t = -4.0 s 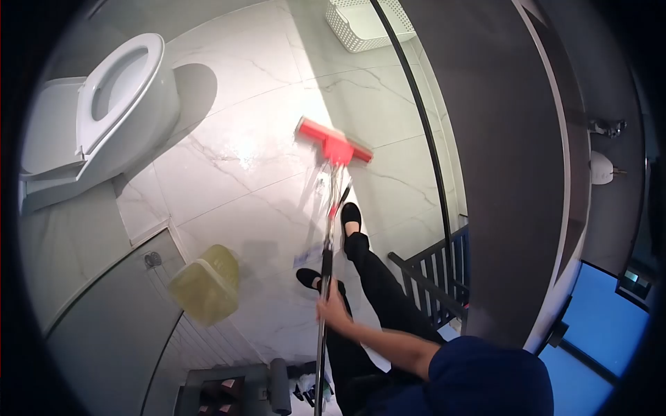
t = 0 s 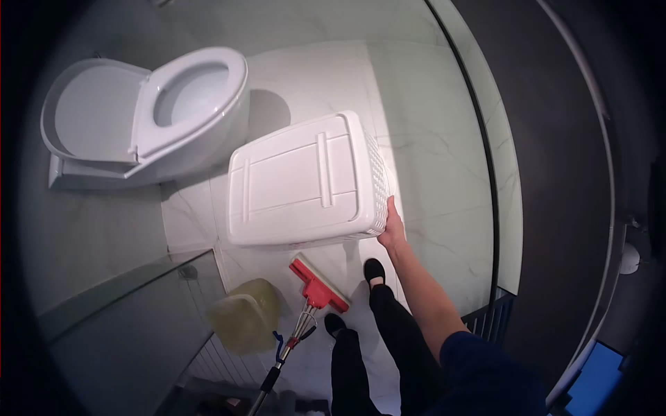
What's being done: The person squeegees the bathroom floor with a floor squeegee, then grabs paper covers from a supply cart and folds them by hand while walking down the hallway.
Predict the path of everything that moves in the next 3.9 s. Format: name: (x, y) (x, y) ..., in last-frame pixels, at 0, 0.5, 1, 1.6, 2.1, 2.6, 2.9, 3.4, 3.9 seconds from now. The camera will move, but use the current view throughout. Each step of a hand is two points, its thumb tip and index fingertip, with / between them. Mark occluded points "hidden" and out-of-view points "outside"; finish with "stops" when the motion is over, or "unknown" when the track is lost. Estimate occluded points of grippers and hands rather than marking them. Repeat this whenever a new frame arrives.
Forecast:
red floor squeegee mop with metal handle: hidden hidden (289, 361) (311, 361) (363, 267) (416, 150) (440, 73) (383, 219) (298, 358)
white perforated laundry basket: hidden hidden (444, 267) (466, 282) stops

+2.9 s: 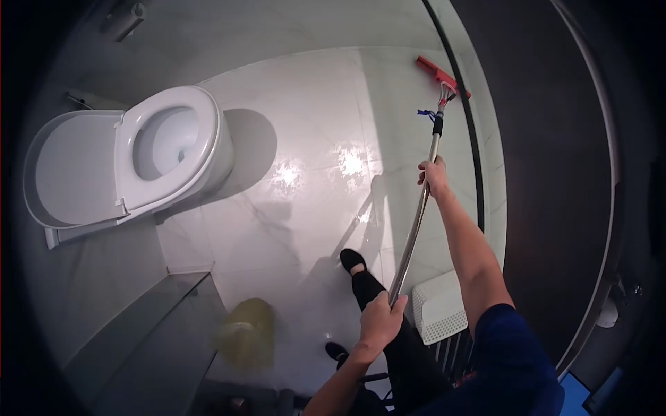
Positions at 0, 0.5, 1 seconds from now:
red floor squeegee mop with metal handle: (437, 130) (361, 287) (289, 385)
left hand: (400, 298)/(386, 309) outside outside
right hand: (419, 167)/(424, 165) (338, 338)/(351, 323) outside/(309, 410)

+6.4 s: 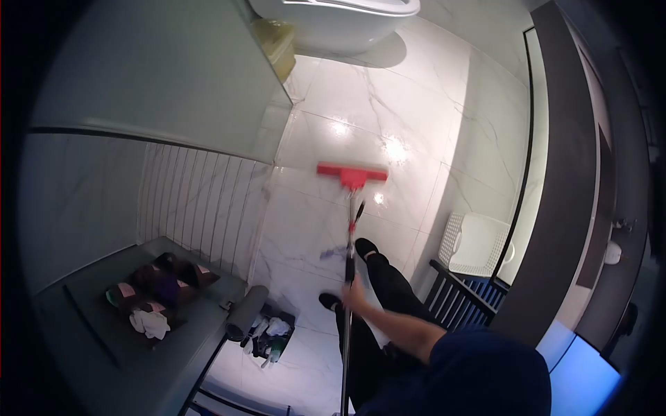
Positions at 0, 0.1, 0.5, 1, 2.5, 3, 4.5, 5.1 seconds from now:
red floor squeegee mop with metal handle: (351, 258) (370, 224) (350, 285) (326, 333) (349, 356) (345, 344) (290, 373) (340, 361)
left hand: (341, 405)/(338, 412) (345, 390)/(340, 396) (312, 415)/outside outside outside outside outside outside
right hand: (348, 273)/(360, 257) (358, 252)/(374, 237) (335, 316)/(354, 301) (317, 359)/(333, 346) (329, 375)/(339, 366) (327, 355)/(337, 347) (290, 396)/(300, 380) (333, 377)/(333, 382)

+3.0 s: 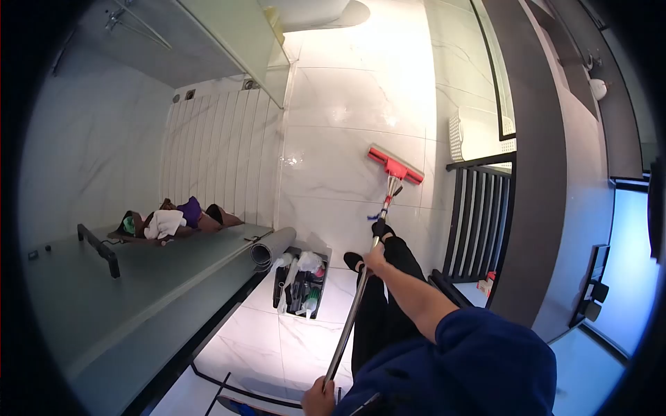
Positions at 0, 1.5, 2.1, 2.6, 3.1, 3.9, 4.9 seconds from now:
red floor squeegee mop with metal handle: (380, 227) (323, 277) (377, 239) (453, 243) (449, 229) stops
left hand: (330, 381)/(328, 380) outside outside (335, 390)/(335, 391) (377, 386)/(359, 383) outside/(340, 412) outside/(352, 415)
right hand: (365, 255)/(374, 246) (329, 314)/(337, 289) (371, 236)/(373, 241) (481, 241)/(476, 242) (476, 252)/(465, 259) outside outside

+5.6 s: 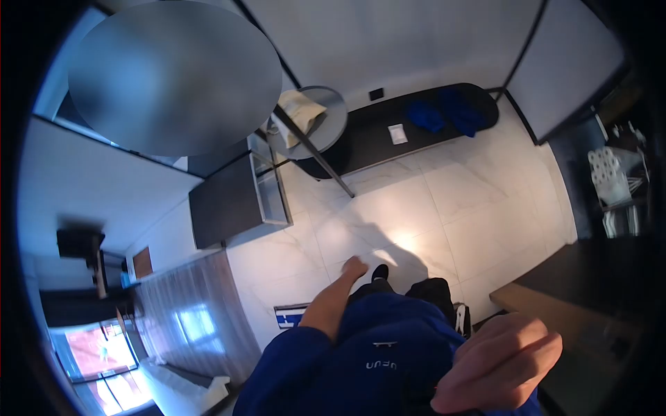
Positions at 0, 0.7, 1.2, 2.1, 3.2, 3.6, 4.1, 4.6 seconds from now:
white plastic carrier bag: hidden hidden hidden (614, 177) (614, 177) (617, 172) (623, 178) (625, 166)
left hand: (367, 264)/(361, 264) (390, 267)/(395, 272) (410, 307)/(414, 313) (523, 171)/(514, 180) (621, 158)/(622, 155) (620, 166)/(619, 166) (623, 156)/(623, 154) (625, 148)/(624, 144)
right hand: (453, 406)/(455, 402) (617, 202)/(599, 206) (465, 218)/(463, 210) (544, 238)/(530, 247) (623, 168)/(624, 167) (622, 176)/(621, 175) (628, 189)/(628, 189) (622, 177)/(620, 177)

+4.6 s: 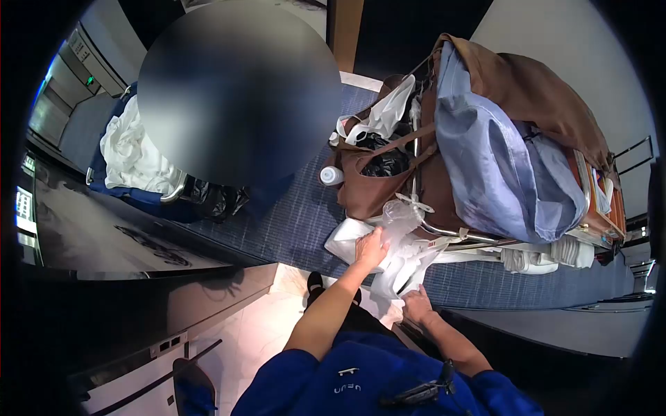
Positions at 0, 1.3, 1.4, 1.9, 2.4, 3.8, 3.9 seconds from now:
white plastic carrier bag: (408, 268) (462, 286) (469, 279) (454, 249) (454, 249) hidden hidden
clear plastic bag of paper covers: (392, 244) (381, 227) (381, 227) (378, 224) (398, 260) (383, 284) (381, 288)
left hand: (387, 244)/(379, 232) (352, 205)/(355, 199) (351, 204)/(355, 196) (353, 202)/(358, 197) (393, 279)/(386, 265) (381, 321)/(381, 315) (389, 320)/(390, 312)
right hand: (405, 307)/(405, 300) (405, 317)/(410, 311) (403, 303)/(412, 293) (393, 263)/(394, 267) (409, 307)/(406, 310) (366, 317)/(367, 315) (355, 322)/(356, 321)

